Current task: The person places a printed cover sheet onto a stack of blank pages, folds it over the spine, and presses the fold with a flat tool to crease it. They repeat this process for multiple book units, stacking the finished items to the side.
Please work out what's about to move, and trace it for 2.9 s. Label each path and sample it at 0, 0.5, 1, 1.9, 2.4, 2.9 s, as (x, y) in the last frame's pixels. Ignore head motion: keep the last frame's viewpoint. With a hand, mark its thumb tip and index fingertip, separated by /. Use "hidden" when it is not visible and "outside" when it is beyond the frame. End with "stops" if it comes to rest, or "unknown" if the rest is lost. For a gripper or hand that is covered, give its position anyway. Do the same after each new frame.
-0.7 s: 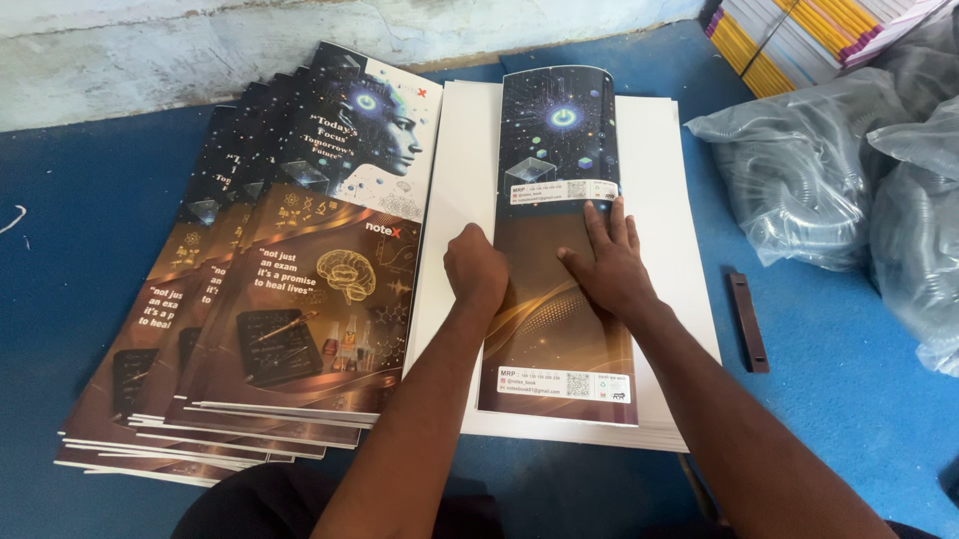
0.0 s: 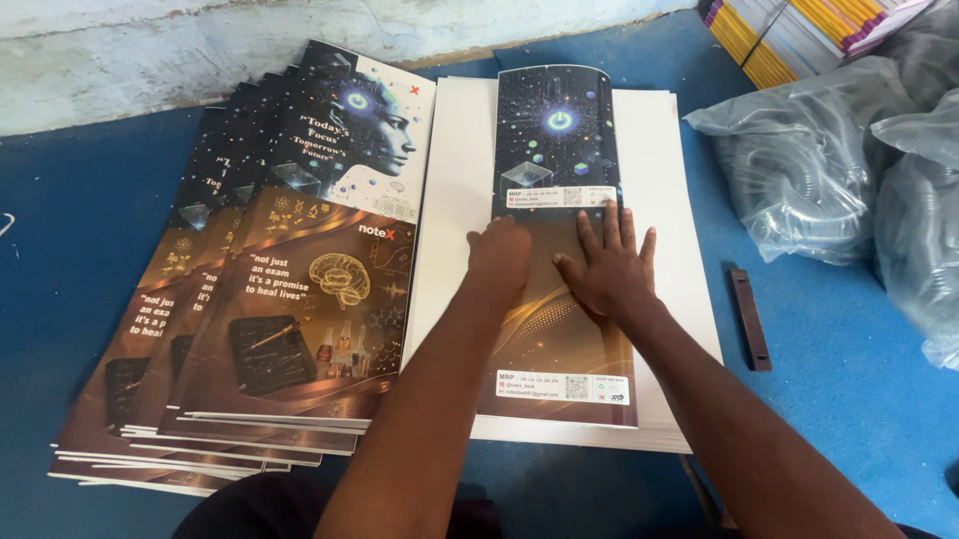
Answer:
dark brown flat creasing tool: (749, 319) (749, 319) (749, 319) (750, 317) (686, 256) (604, 267)
left hand: (511, 283)/(515, 257) (534, 302)/(520, 234) (528, 299)/(536, 230) (526, 299)/(533, 229) (524, 299)/(531, 228) (526, 299)/(539, 228)
right hand: (557, 258)/(583, 213) (556, 262)/(580, 220) (584, 254)/(600, 225) (734, 316)/(751, 288) (686, 264)/(687, 229) (611, 285)/(584, 265)

